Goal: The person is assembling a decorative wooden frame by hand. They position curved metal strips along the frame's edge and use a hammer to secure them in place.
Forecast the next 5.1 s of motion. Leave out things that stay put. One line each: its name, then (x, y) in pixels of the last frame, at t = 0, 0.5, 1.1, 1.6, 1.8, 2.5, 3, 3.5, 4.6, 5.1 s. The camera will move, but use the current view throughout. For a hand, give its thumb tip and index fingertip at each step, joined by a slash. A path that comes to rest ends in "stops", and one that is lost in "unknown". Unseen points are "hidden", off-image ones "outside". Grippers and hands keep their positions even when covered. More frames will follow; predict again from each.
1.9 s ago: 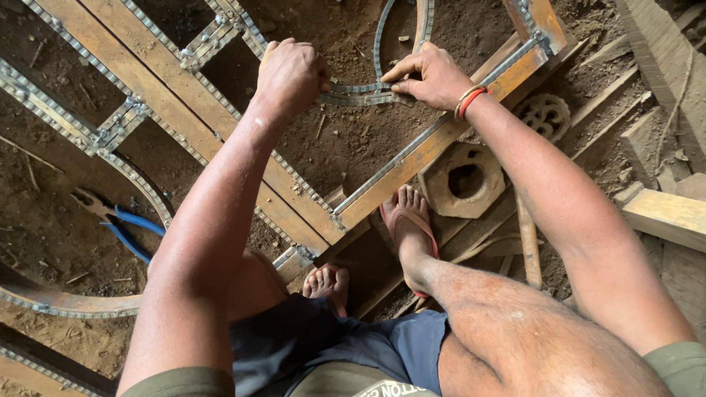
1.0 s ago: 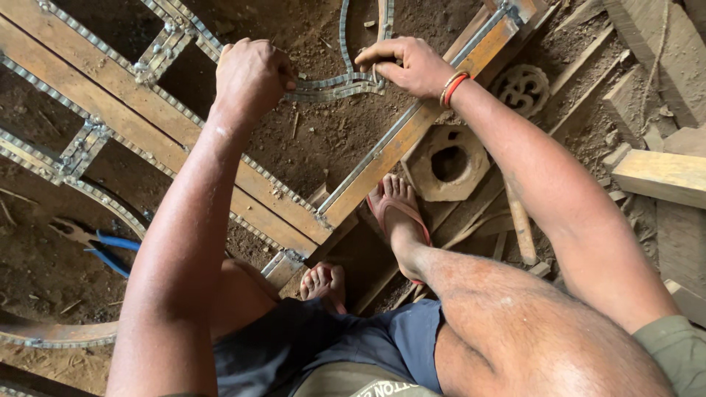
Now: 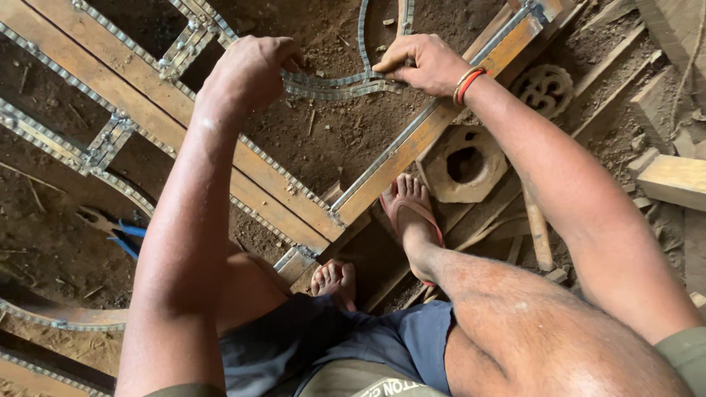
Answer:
curved notched metal strip: (308, 81) (322, 82) (318, 87) (306, 88) (318, 89) (473, 171) (474, 162) (466, 160) (483, 168) (415, 168)
wooden-handled hammer: (533, 215) (533, 215) (533, 215) (533, 215) (533, 215) (533, 215) (570, 191) outside (569, 179) (544, 225)
left hand: (283, 58)/(294, 66) (317, 127)/(304, 63) (302, 99)/(294, 88) (279, 75)/(297, 75) (298, 70)/(309, 74) (425, 200)/(422, 194) (428, 198)/(432, 198) (422, 200)/(420, 199) (438, 211)/(441, 205) (375, 170)/(381, 169)
right hand: (390, 76)/(378, 70) (387, 75)/(375, 69) (390, 80)/(379, 73) (390, 86)/(383, 78) (396, 88)/(388, 80) (521, 151)/(519, 149) (529, 204)/(538, 207) (597, 220)/(601, 215) (529, 202)/(534, 201) (467, 158)/(459, 139)

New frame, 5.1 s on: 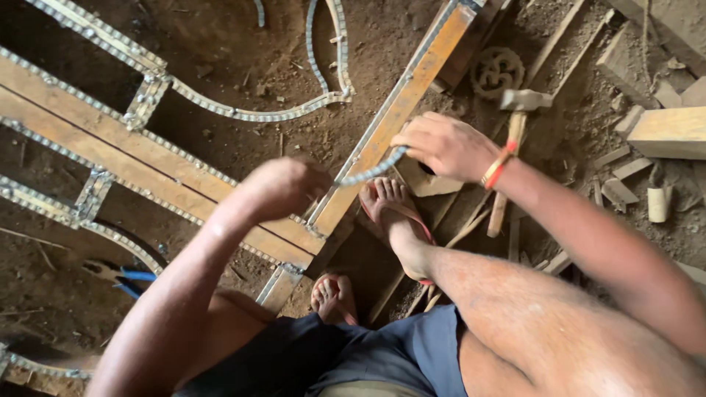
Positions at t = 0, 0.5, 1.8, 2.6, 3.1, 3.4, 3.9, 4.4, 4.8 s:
curved notched metal strip: (359, 178) (250, 111) (271, 112) (272, 117) (272, 117) (269, 118) (251, 120) (272, 116) (270, 112)
left hand: (321, 187)/(329, 186) (199, 97)/(220, 94) (267, 112)/(265, 112) (267, 117)/(268, 113) (266, 115)/(265, 114) (261, 116)/(262, 118) (166, 82)/(186, 78) (264, 112)/(260, 122) (270, 112)/(260, 114)
right hand: (405, 158)/(392, 141) (300, 100)/(297, 99) (308, 92)/(302, 95) (317, 98)/(306, 97) (319, 95)/(308, 94) (318, 100)/(308, 96) (322, 100)/(311, 97) (319, 98)/(305, 92) (317, 95)/(302, 89)

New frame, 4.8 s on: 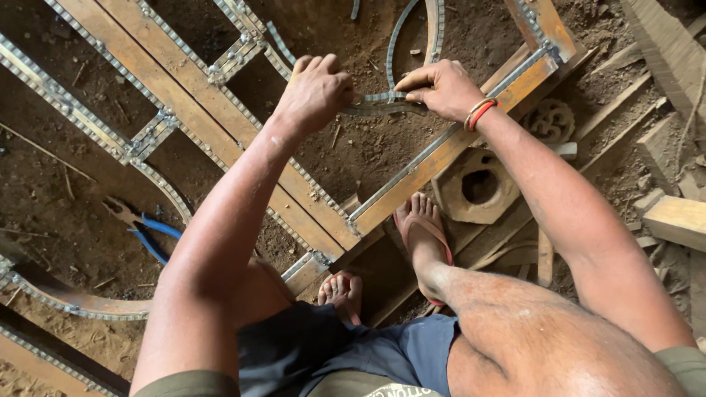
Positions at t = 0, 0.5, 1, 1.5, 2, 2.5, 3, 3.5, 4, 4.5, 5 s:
curved notched metal strip: (357, 98) (360, 99) (356, 98) (359, 102) (360, 102) (357, 102) (353, 102) (321, 90) (322, 90) (350, 97) (427, 55)
left hand: (358, 98)/(345, 96) (357, 100)/(348, 100) (357, 97)/(346, 100) (352, 102)/(352, 100) (355, 101)/(352, 99) (355, 97)/(351, 96) (356, 88)/(352, 92) outside (255, 11)/(262, 12) (346, 103)/(345, 93) (444, 105)/(450, 100)
right hand: (409, 96)/(397, 86) (409, 93)/(402, 87) (406, 93)/(401, 88) (409, 99)/(402, 91) (414, 98)/(402, 93) (400, 99)/(395, 96) (402, 101)/(391, 101) (399, 99)/(390, 97) (397, 98)/(390, 97) (401, 94)/(392, 92) (425, 164)/(420, 150)

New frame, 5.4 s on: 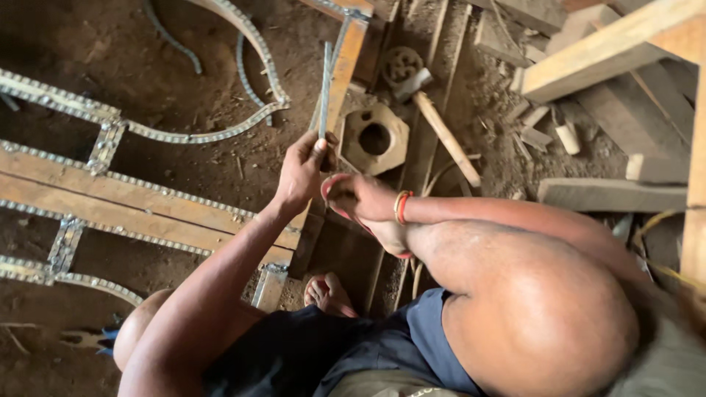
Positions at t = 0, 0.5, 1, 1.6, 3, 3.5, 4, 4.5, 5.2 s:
curved notched metal strip: (324, 105) (378, 154) (371, 143) (367, 136) (370, 145) (378, 136) (380, 129) stops
wooden-handled hammer: (438, 127) (438, 127) (435, 136) (440, 126) (431, 120) (433, 125) (446, 124) (470, 112) (440, 124)
left hand: (324, 142)/(333, 145) (366, 189)/(367, 197) (355, 173)/(357, 189) (352, 160)/(351, 182) (359, 176)/(359, 191) (372, 166)/(372, 187) (377, 159)/(375, 181) (379, 157)/(377, 178) (376, 162)/(378, 180)
right hand: (334, 205)/(330, 200) (379, 211)/(380, 212) (440, 158)/(447, 141) (443, 130)/(448, 123) (425, 136)/(434, 122) (432, 143)/(435, 149) (450, 142)/(456, 145) (455, 128)/(462, 138) (441, 152)/(445, 159)

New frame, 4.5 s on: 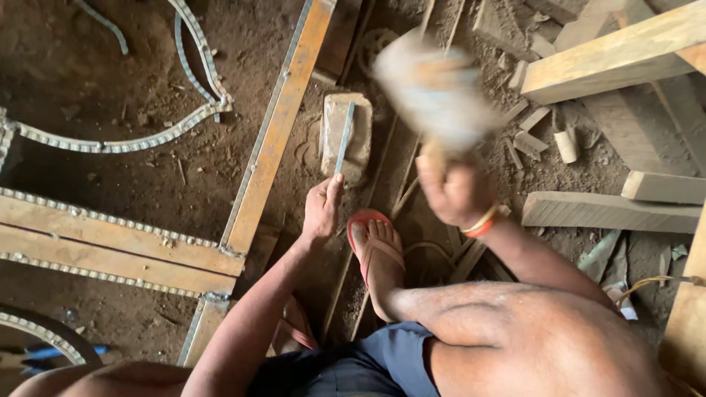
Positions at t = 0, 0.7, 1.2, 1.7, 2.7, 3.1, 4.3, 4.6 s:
curved notched metal strip: (344, 139) (344, 144) (239, 142) (121, 130) (103, 142) (72, 159) (88, 141) (99, 150)
wooden-handled hammer: (437, 143) (410, 142) (404, 148) stops
left hand: (339, 175)/(337, 198) (335, 181)/(338, 201) (269, 180)/(277, 167) (130, 132)/(162, 126) outside outside (5, 340)/outside (77, 201)/(74, 179)
right hand: (420, 160)/(428, 172) (410, 174)/(414, 181) (347, 199)/(334, 175) (224, 207)/(215, 189) (127, 137)/(135, 141) (109, 156)/(113, 155) (124, 141)/(129, 141) (135, 145)/(138, 145)

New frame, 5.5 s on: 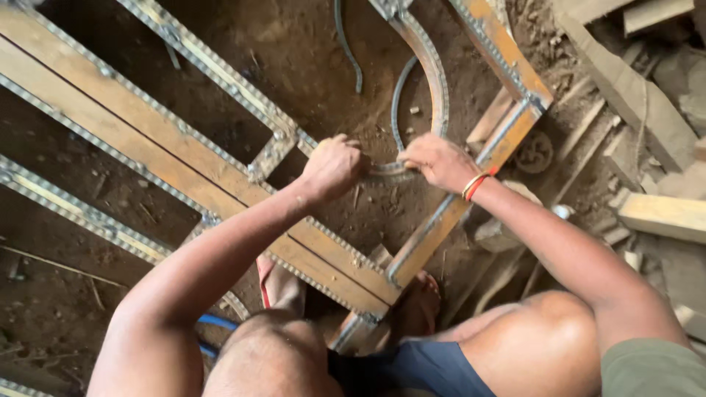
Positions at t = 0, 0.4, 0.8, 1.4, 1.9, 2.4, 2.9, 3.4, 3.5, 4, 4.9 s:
curved notched metal strip: (373, 168) (373, 173) (378, 170) (377, 179) (370, 177) (360, 179) (352, 180) (351, 181) (351, 181) (352, 180) (371, 183)
left hand: (366, 173)/(361, 172) (370, 172)/(363, 172) (368, 165)/(368, 166) (367, 177)/(365, 172) (364, 179)/(359, 176) (319, 159)/(322, 163) (304, 142)/(313, 146) (304, 135)/(306, 141) (304, 135)/(304, 141) (305, 133)/(296, 139) (364, 180)/(360, 181)
right hand: (413, 163)/(405, 154) (491, 250)/(482, 243) (453, 314)/(447, 310) (511, 176)/(506, 169) (419, 167)/(417, 165) (420, 175)/(418, 169) stops

